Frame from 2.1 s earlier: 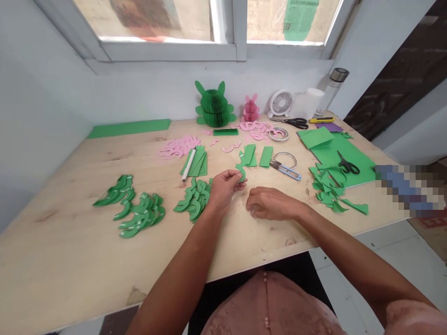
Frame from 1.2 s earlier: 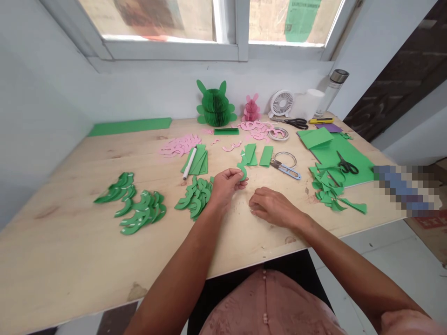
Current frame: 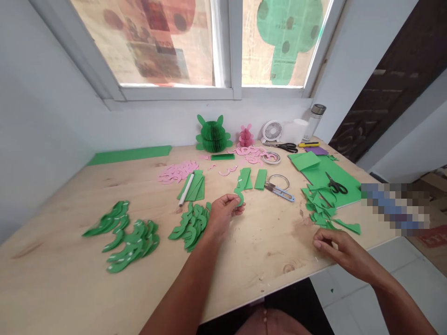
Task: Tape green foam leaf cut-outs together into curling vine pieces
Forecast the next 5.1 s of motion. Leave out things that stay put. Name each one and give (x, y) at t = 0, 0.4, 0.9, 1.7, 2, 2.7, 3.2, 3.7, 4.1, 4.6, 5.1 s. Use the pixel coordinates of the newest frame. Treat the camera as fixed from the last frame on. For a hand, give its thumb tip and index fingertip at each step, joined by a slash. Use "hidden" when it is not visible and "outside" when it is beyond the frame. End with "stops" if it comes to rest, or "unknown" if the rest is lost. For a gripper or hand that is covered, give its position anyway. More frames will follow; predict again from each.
curly green foam cut-out: (240, 195) (241, 191) (237, 187) (259, 198) (257, 203) stops
blue thread snips: (280, 193) (274, 189) (267, 185) (270, 200) (265, 205) (259, 212) (258, 211) (258, 212) (244, 202) (242, 210) (242, 211)
left hand: (243, 199)/(240, 200) (242, 198)/(239, 200) (242, 198)/(238, 199) (245, 206)/(245, 204) (242, 200)/(242, 199) (248, 200)/(245, 203) (246, 200)/(244, 203) (244, 199)/(241, 203) (230, 194)/(228, 197) stops
right hand: (314, 240)/(318, 248) (279, 189)/(275, 189) (271, 183)/(268, 184) (262, 188)/(260, 185) (256, 192)/(255, 192) (252, 197)/(249, 200) (252, 195)/(251, 198) (254, 197)/(251, 199) (254, 194)/(252, 198) (251, 202)/(248, 205) (252, 205)/(250, 210)

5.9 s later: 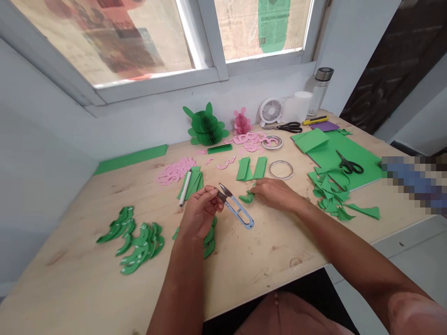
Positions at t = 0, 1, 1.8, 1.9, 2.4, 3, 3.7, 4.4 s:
blue thread snips: (236, 207) (243, 212) (249, 209) (251, 209) (254, 209) (255, 213) stops
left hand: (220, 193)/(218, 197) (228, 195)/(225, 199) (237, 194)/(234, 191) (235, 194)/(234, 190) (239, 196)/(242, 189) (241, 195)/(244, 192) stops
right hand: (259, 195)/(254, 199) (252, 185)/(248, 187) (247, 197)/(239, 172) (247, 196)/(240, 172) (247, 194)/(241, 172) (248, 196)/(240, 174) (248, 196)/(240, 175) (248, 196)/(238, 178)

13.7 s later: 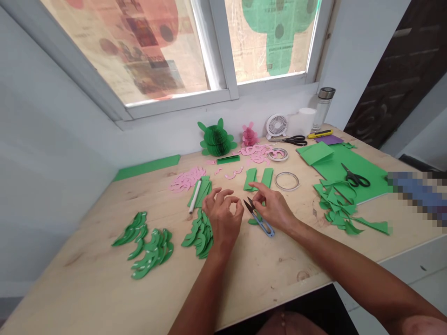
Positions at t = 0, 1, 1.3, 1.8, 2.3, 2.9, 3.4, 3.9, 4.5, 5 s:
blue thread snips: (260, 219) (261, 221) (261, 220) (273, 206) (280, 209) hidden hidden hidden hidden hidden
left hand: (239, 201)/(241, 205) (244, 204)/(247, 206) (245, 205)/(248, 208) (247, 201)/(248, 203) (248, 203)/(249, 202) (249, 204)/(247, 204) (247, 203)/(247, 203) (246, 203)/(246, 202) (249, 204)/(248, 204) (250, 205)/(249, 204)
right hand: (256, 203)/(247, 186) (255, 203)/(246, 188) (256, 203)/(247, 187) (271, 191)/(263, 177) (271, 187)/(264, 179) (254, 200)/(248, 200) (252, 201)/(248, 201) (251, 200)/(248, 200) (252, 201)/(248, 193) (253, 202)/(245, 191)

